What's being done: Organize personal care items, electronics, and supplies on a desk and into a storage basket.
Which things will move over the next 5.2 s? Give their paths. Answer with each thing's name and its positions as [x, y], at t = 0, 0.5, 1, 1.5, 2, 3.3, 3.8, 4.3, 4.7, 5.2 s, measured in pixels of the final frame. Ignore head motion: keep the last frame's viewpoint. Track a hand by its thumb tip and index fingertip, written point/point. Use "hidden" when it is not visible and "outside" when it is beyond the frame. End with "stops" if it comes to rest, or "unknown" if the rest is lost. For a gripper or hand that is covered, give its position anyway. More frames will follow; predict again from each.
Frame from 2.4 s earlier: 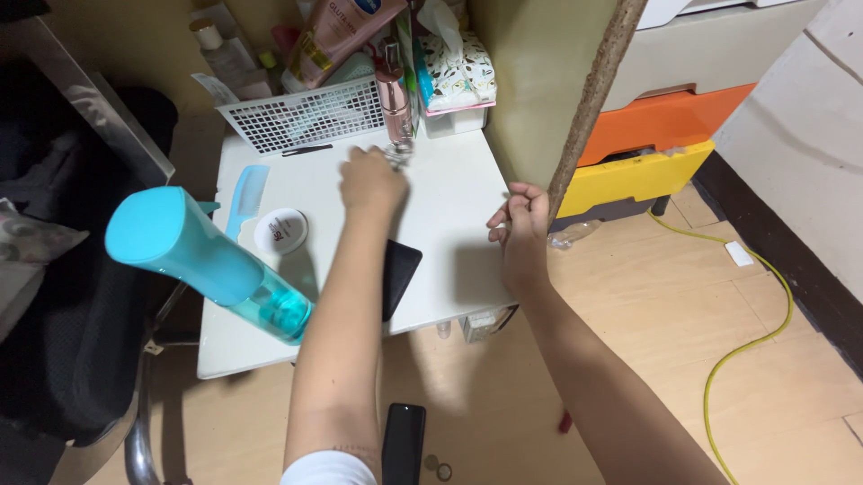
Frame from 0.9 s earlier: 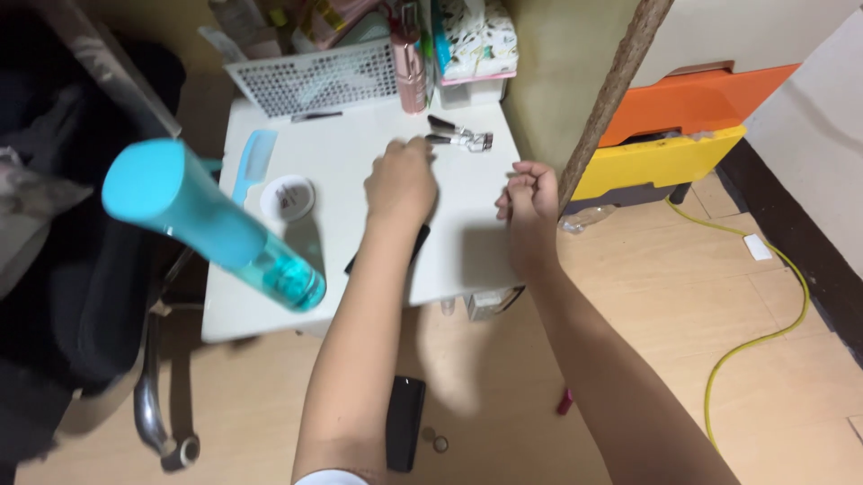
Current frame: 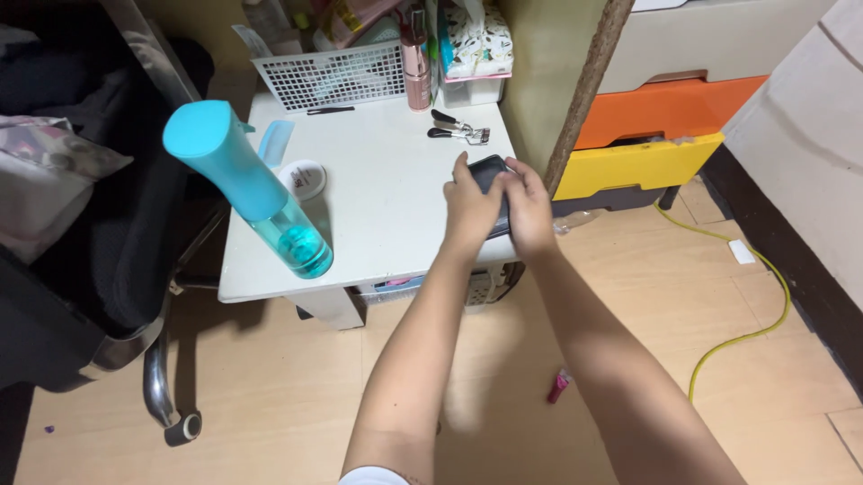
black power bank: [491, 186] [483, 203] [489, 188] [483, 191] [481, 191] [485, 191] [487, 191] [485, 192] [485, 189] [495, 207]
turquoise spray bottle: [247, 186] [247, 186] [277, 128] [456, 66] [476, 66] stops
light blue comb: [272, 145] [272, 145] [272, 145] [272, 145] [272, 145] [272, 145] [257, 143] [414, 148] [436, 173] [436, 173]
left hand: [504, 177]/[459, 149] [339, 217]/[264, 207] [352, 173]/[281, 150] [486, 123]/[437, 82] [413, 178]/[409, 154] [420, 158]/[405, 133] [254, 181]/[243, 168] [398, 177]/[402, 167] [386, 149]/[391, 153] [328, 122]/[328, 105]
right hand: [509, 175]/[506, 157] [489, 204]/[496, 175] [479, 219]/[488, 180] [473, 218]/[481, 195] [473, 215]/[480, 194] [475, 211]/[482, 192] [478, 211]/[484, 191] [476, 214]/[481, 193] [467, 209]/[476, 183] [362, 209]/[350, 187]

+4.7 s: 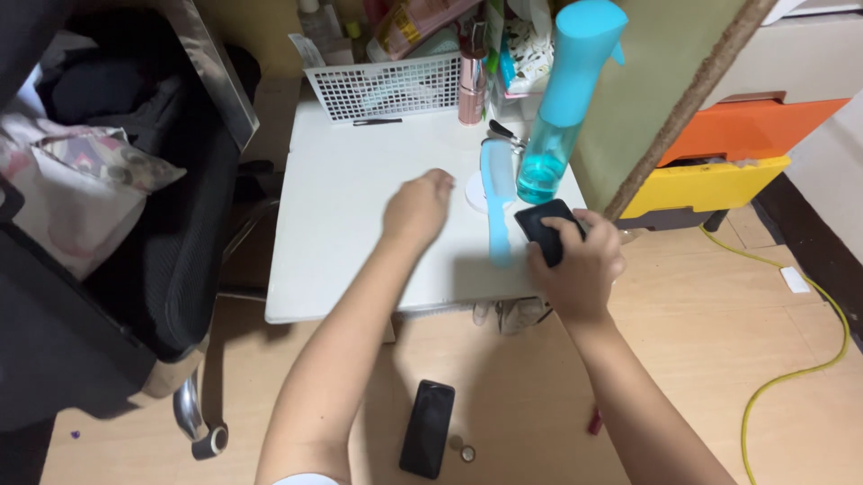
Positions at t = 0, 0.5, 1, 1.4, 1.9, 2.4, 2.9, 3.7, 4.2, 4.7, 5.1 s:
black power bank: [549, 228] [554, 245] stops
thin black tweezers: [378, 121] [378, 121] [394, 130] [399, 124] [384, 248] [400, 301] [408, 326] hidden hidden hidden hidden
left hand: [449, 181]/[451, 185] [381, 146]/[381, 129] [383, 137]/[385, 125] [389, 139]/[388, 135] [389, 254]/[395, 242] [417, 344]/[421, 337] [417, 327]/[413, 328] [431, 336]/[414, 319] [393, 241]/[407, 234] [359, 107]/[343, 66] [357, 88]/[356, 76]
right hand: [532, 248]/[546, 224] [421, 242]/[412, 220] [419, 242]/[420, 221] [416, 241]/[419, 223] [435, 246]/[423, 240] [462, 367]/[446, 335] [463, 356]/[453, 339] [453, 348]/[446, 335] [447, 275]/[440, 272] [428, 235]/[423, 226] [430, 228]/[426, 215]

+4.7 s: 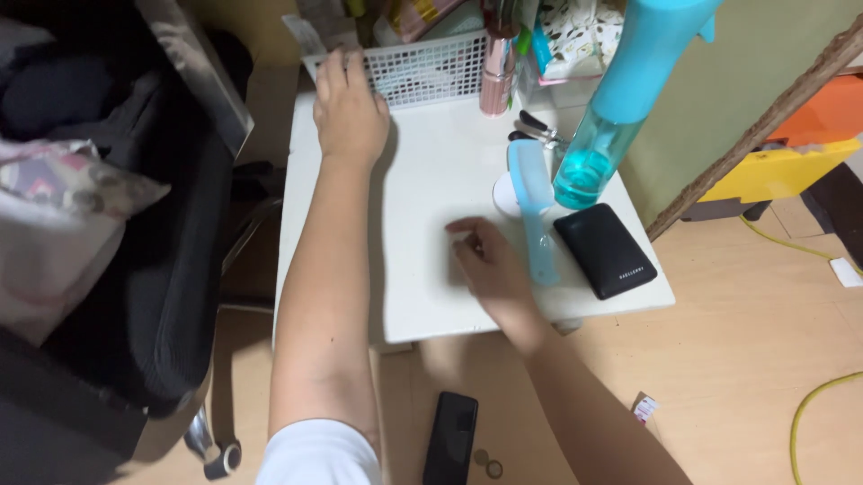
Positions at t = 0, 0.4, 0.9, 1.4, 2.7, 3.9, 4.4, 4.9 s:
white plastic mesh basket: [409, 73] [418, 81] [418, 119] [400, 217] [409, 320] [431, 319] stops
pink Vaseline lotion tube: [421, 16] [421, 16] [421, 16] [421, 16] [438, 211] [753, 350] [796, 354] [771, 240]
mint green hairbrush: [459, 34] [459, 34] [459, 34] [459, 34] [459, 34] [485, 266] [450, 269] [438, 259]
left hand: [376, 100]/[357, 53] [372, 78]/[371, 64] [382, 131]/[387, 116] [378, 272]/[380, 261] [356, 361]/[355, 334] [479, 262]/[482, 237] [482, 310]/[464, 247] [473, 286]/[456, 224]
right hand: [460, 246]/[453, 235] [462, 239]/[457, 223] [460, 237]/[456, 222] [463, 237]/[458, 222] [513, 160]/[542, 155] outside outside outside

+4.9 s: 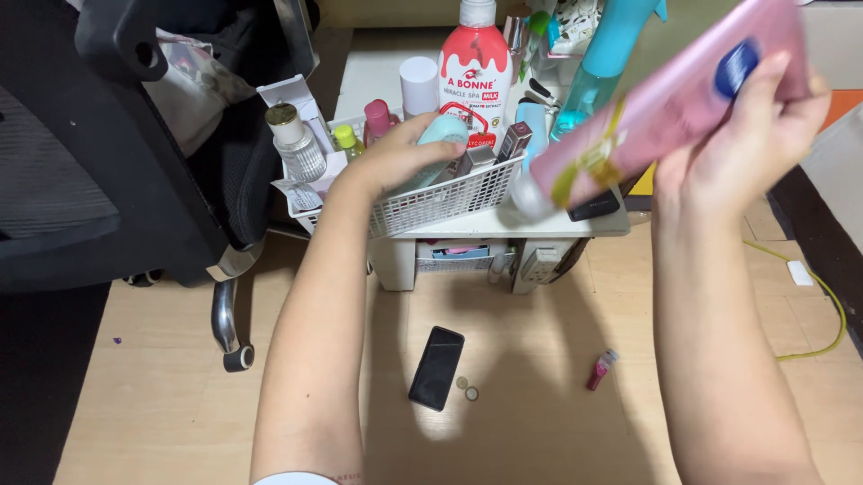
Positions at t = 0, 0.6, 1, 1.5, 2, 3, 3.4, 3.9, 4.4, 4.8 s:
light blue comb: [533, 131] [533, 131] [533, 131] [533, 131] [533, 131] [533, 131] [533, 131] [585, 82] [372, 121] [362, 135]
pink Vaseline lotion tube: [661, 115] [536, 42] [489, 50] [431, 109] [432, 111] [382, 87] stops
mint green hairbrush: [438, 141] [446, 142] [455, 140] [383, 122] [392, 117] [329, 110] [350, 174] [305, 165] [292, 149] [302, 80]
left hand: [461, 149]/[455, 119] [458, 164]/[458, 145] [469, 162]/[457, 138] [394, 123]/[368, 83] [396, 129]/[366, 90] [373, 123]/[346, 50] [328, 158]/[346, 100] [305, 176]/[279, 135] [292, 146]/[274, 123] [318, 115]/[321, 89]
right hand: [775, 59]/[777, 60] outside/[640, 2] outside [454, 76]/[470, 70] [465, 92]/[458, 62] [617, 57]/[611, 49] [525, 176]/[547, 142] [549, 152]/[583, 125] [399, 170]/[417, 157] [385, 175]/[385, 112]

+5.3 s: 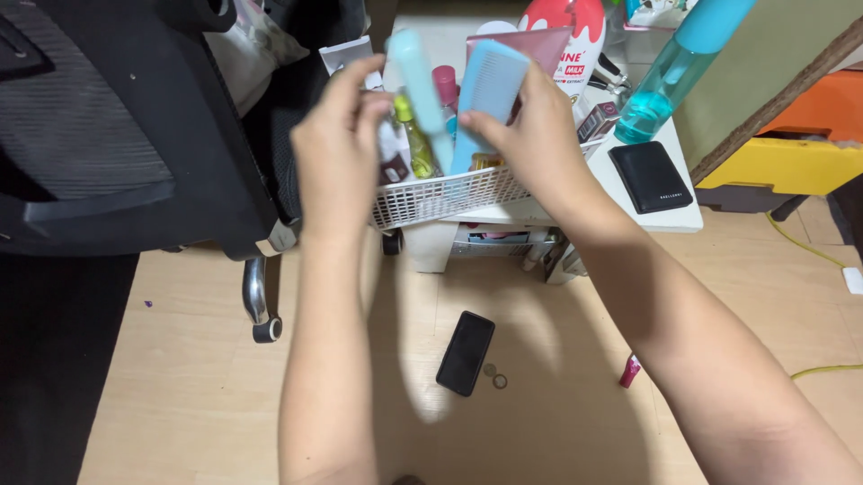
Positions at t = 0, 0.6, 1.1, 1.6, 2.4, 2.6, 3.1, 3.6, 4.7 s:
light blue comb: [485, 101] [417, 138] [454, 124] [477, 126] [464, 126] [479, 134] [556, 146] [556, 146] [577, 149]
left hand: [387, 100]/[384, 59] [345, 112]/[357, 94] [316, 118]/[328, 93] [394, 145]/[427, 97] [464, 148]/[448, 106] [459, 152]/[445, 108] [383, 179]/[375, 143] [456, 176]/[473, 145] [561, 163]/[563, 133]
right hand: [466, 119]/[495, 71] [428, 146]/[429, 76] [452, 130]/[466, 113] [476, 141]/[489, 123] [478, 216]/[477, 153] [475, 219]/[466, 163] [466, 235]/[450, 205] [565, 198]/[558, 164] [574, 217]/[588, 191]

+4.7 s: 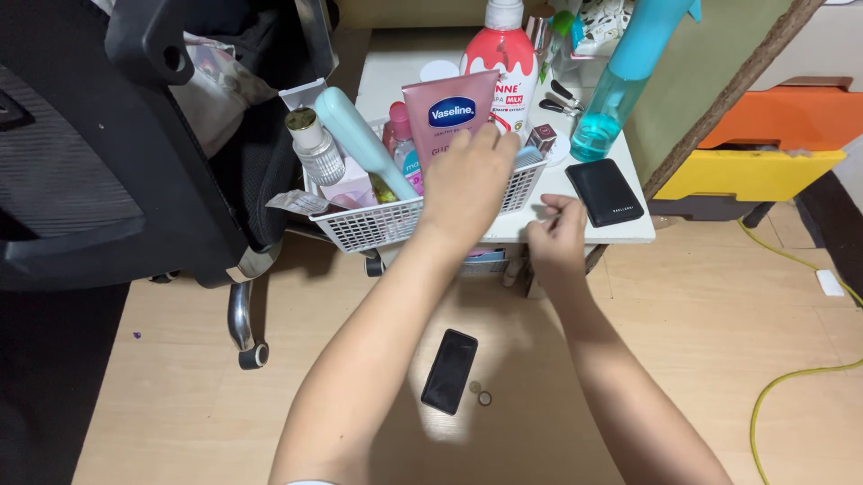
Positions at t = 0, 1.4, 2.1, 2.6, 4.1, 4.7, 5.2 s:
light blue comb: [523, 162] [468, 188] stops
flat white printed sachet: [297, 202] [297, 202] [297, 202] [297, 202] [297, 202] [250, 234] [242, 265]
pink makeup brush: hidden hidden hidden hidden [364, 188] [371, 188] [351, 169]
left hand: [510, 175]/[510, 147] [387, 191]/[388, 182] [392, 190]/[393, 184] [394, 173]/[397, 170] [360, 314]/[354, 305] [370, 297]/[360, 288] [317, 277]/[321, 255]
right hand: [535, 225]/[547, 200] [482, 181]/[488, 165] [485, 183]/[492, 167] [483, 182]/[487, 165] [374, 188]/[363, 185] [371, 191]/[364, 187] [362, 191]/[340, 173]

